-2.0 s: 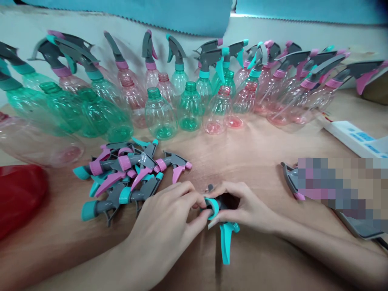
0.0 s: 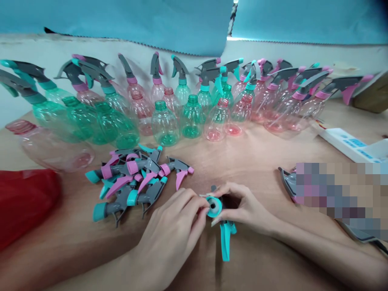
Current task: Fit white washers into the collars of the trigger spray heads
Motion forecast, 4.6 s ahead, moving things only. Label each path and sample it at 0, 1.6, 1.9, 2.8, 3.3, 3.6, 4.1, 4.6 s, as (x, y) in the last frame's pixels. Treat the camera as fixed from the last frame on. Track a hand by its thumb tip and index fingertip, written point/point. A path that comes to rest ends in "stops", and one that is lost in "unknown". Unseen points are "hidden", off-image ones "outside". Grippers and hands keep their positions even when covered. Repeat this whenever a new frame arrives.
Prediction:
grey and teal spray head: (223, 214) (152, 160) (160, 191) stops
grey and pink spray head: (295, 185) (295, 185) (295, 185) (267, 194) (247, 191) (222, 199) (210, 199) (210, 202)
white washer: hidden hidden hidden hidden (236, 199) (212, 204) hidden hidden
left hand: (201, 207)/(206, 215) outside (201, 216)/(209, 216) (238, 206)/(246, 203) (230, 200)/(236, 197) (212, 205)/(212, 198) (201, 206)/(203, 199) (201, 208)/(200, 206)
right hand: (213, 226)/(212, 202) (137, 175)/(137, 160) (203, 168)/(198, 152) (263, 210)/(260, 180) (236, 212)/(231, 195) (213, 220)/(208, 199) (203, 221)/(201, 204) (201, 218)/(204, 207)

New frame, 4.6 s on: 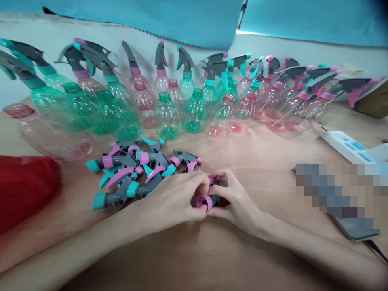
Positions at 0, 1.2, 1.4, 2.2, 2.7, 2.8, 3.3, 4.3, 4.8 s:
grey and pink spray head: (211, 196) (215, 196) (215, 195) (218, 185) (221, 186) (223, 184) (223, 188) (221, 193) (226, 195)
left hand: (202, 202)/(201, 200) (201, 205)/(204, 201) (200, 207)/(205, 201) (210, 195)/(208, 194) (207, 203)/(213, 203) (209, 201)/(213, 201) (207, 202)/(210, 208) unknown
right hand: (201, 212)/(204, 202) (204, 211)/(206, 201) (205, 208)/(207, 201) (209, 205)/(213, 194) (210, 209)/(206, 191) (210, 208)/(205, 190) (207, 213)/(201, 196) (207, 221)/(202, 203) (206, 219)/(200, 202)

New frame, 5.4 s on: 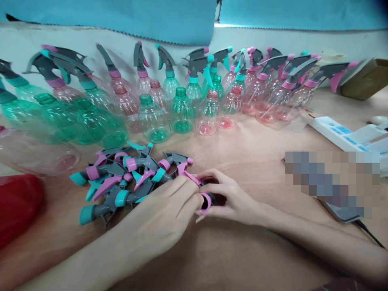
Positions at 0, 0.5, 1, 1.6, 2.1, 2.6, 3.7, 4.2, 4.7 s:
grey and pink spray head: (206, 195) (206, 191) (206, 191) (206, 199) (205, 204) (205, 201) (205, 202) (206, 197) (209, 203)
white washer: hidden (202, 194) (205, 198) (205, 208) (204, 208) (202, 209) hidden hidden hidden
left hand: (192, 203)/(199, 211) (196, 210)/(209, 208) (200, 216)/(215, 217) (197, 208)/(198, 212) (197, 209)/(195, 230) (198, 206)/(192, 214) (196, 208)/(197, 214) (198, 202)/(197, 207) (201, 209)/(197, 207)
right hand: (198, 221)/(194, 201) (200, 221)/(197, 199) (202, 215)/(199, 199) (200, 227)/(198, 204) (199, 237)/(197, 211) (200, 226)/(197, 205) (199, 223)/(197, 205) (200, 211)/(199, 199) (201, 212)/(201, 198)

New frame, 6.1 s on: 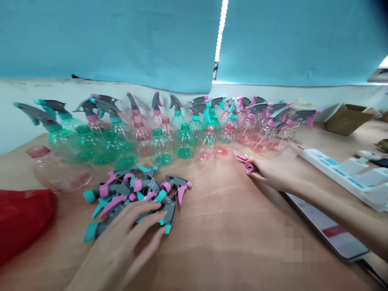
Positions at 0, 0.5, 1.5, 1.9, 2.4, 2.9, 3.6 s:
grey and teal spray head: (168, 212) (168, 212) (168, 212) (168, 212) (154, 232) (208, 231) (202, 256)
grey and pink spray head: (251, 167) (249, 164) (174, 192) (157, 188) (166, 182) (182, 172) (182, 172)
left hand: (156, 230)/(166, 220) (157, 212)/(161, 201) (133, 236)/(132, 209) (132, 244)/(133, 213) (113, 271)/(144, 253) outside (182, 253)/(183, 236)
right hand: (248, 170)/(247, 170) (220, 195)/(215, 187) (178, 201)/(178, 183) (152, 236)/(158, 181) (168, 211)/(170, 183) (192, 248)/(193, 238) (180, 283)/(186, 247)

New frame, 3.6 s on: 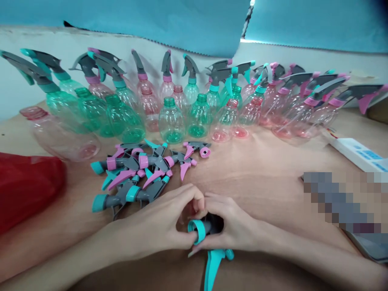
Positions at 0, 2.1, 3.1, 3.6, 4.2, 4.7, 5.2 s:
grey and teal spray head: (211, 234) (215, 227) (215, 234) (214, 238) (218, 230) (218, 231) (218, 217)
white washer: hidden (187, 202) (210, 226) (212, 222) (215, 216) (214, 218) hidden
left hand: (194, 234)/(196, 218) (177, 202)/(174, 194) (196, 228)/(205, 232) (202, 227)/(203, 239) (210, 234)/(213, 232) (204, 234)/(210, 231) (209, 229)/(216, 218)
right hand: (193, 262)/(198, 228) (196, 233)/(205, 210) (202, 241)/(204, 217) (204, 242)/(202, 220) (210, 235)/(213, 207) (208, 232)/(210, 208) (207, 217)/(207, 202)

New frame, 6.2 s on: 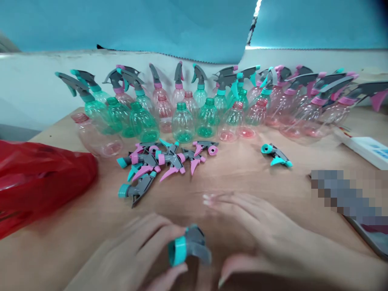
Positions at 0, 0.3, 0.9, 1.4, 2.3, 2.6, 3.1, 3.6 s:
grey and teal spray head: (209, 207) (224, 217) (222, 203) (221, 207) (222, 203) (222, 204) stops
white washer: hidden (216, 214) hidden hidden hidden hidden (203, 186) (214, 201)
right hand: (223, 269)/(213, 207) (217, 231)/(219, 202) (216, 208)/(209, 192) (213, 218)/(206, 198) (214, 207)/(212, 189) (213, 210)/(213, 196) (212, 208)/(217, 195) (216, 218)/(215, 194)

